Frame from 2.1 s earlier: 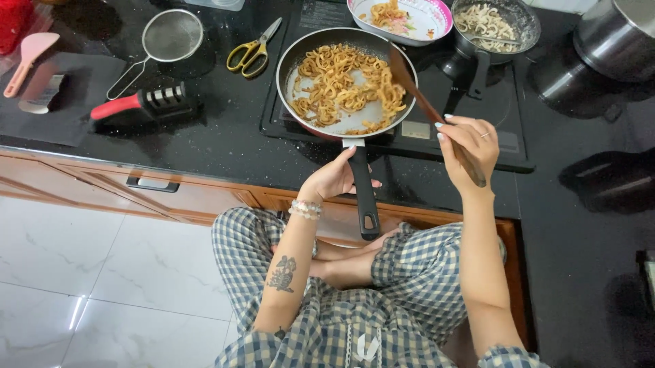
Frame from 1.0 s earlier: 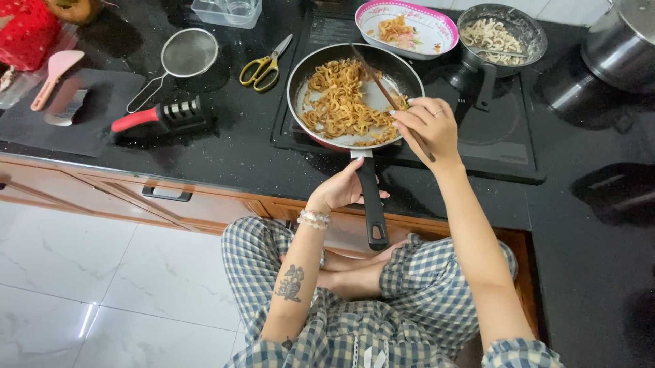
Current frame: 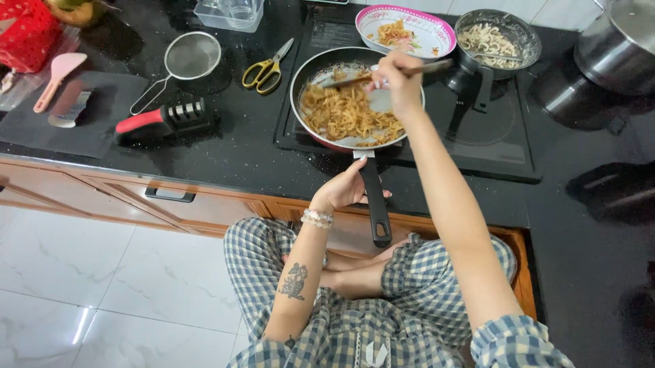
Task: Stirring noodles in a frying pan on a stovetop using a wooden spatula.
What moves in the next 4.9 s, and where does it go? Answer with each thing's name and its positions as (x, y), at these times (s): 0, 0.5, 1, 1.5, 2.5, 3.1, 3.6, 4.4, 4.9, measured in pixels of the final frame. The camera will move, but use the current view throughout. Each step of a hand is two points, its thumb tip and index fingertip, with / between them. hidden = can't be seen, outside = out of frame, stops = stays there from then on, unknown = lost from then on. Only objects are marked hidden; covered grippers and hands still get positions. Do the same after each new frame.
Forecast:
wooden spatula: (387, 75) (371, 73) (408, 61) (423, 81) (421, 123) (429, 115) (414, 95) (408, 101) (415, 128)
right hand: (379, 67)/(382, 76) (365, 63)/(365, 73) (414, 49)/(415, 59) (418, 62)/(421, 80) (428, 123)/(425, 118) (440, 110)/(436, 109) (430, 90)/(426, 89) (422, 94)/(422, 96) (432, 122)/(423, 121)

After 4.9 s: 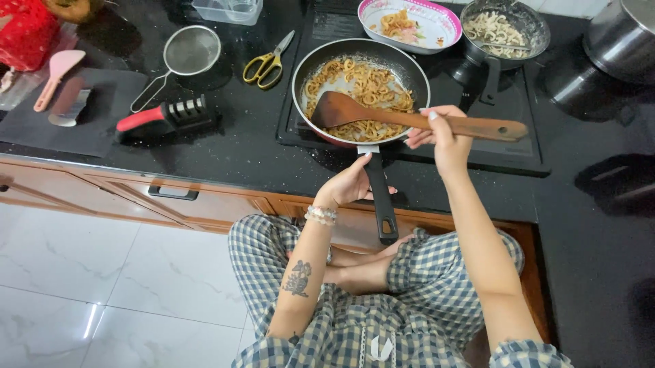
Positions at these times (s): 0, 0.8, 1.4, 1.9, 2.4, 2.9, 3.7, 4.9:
wooden spatula: (418, 121) (454, 130) (454, 115) (479, 115) (452, 110) (453, 119) (412, 110) (415, 101)
right hand: (434, 113)/(426, 113) (474, 116)/(463, 123) (468, 105)/(462, 114) (473, 97)/(473, 107) (462, 97)/(455, 112) (459, 103)/(449, 116) (415, 105)/(415, 108) (436, 87)/(425, 95)

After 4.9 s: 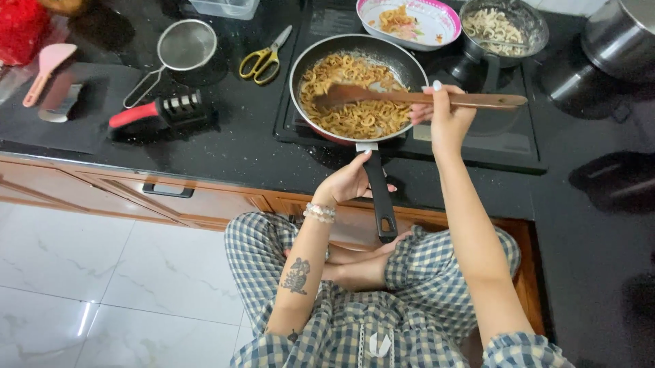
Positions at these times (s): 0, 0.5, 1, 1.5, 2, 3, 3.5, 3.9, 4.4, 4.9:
wooden spatula: (418, 98) (424, 95) (456, 105) (471, 120) (465, 132) (483, 122) (467, 122) (446, 110) (423, 106) (422, 99)
right hand: (438, 84)/(427, 92) (442, 85)/(434, 92) (482, 94)/(466, 102) (492, 107)/(479, 116) (477, 114)/(466, 127) (485, 97)/(472, 119) (457, 98)/(455, 121) (447, 94)/(445, 109) (423, 94)/(424, 103) (450, 92)/(439, 97)

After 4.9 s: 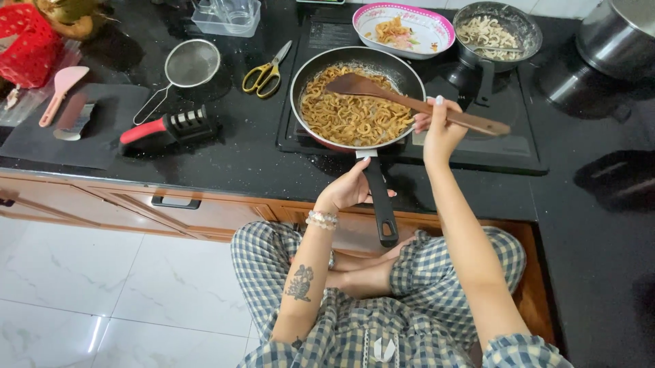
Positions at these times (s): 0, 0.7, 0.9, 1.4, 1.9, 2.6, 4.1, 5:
wooden spatula: (416, 104) (398, 121) stops
left hand: (365, 154)/(385, 179) (315, 253)/(317, 248) (309, 263)/(309, 257) (303, 254)/(303, 254) (315, 247)/(313, 250) (309, 255)/(307, 248) (306, 254)/(306, 255) (306, 255)/(305, 255)
right hand: (442, 96)/(432, 102) (410, 130)/(414, 124) (410, 133)/(414, 127) (413, 132)/(414, 128) stops

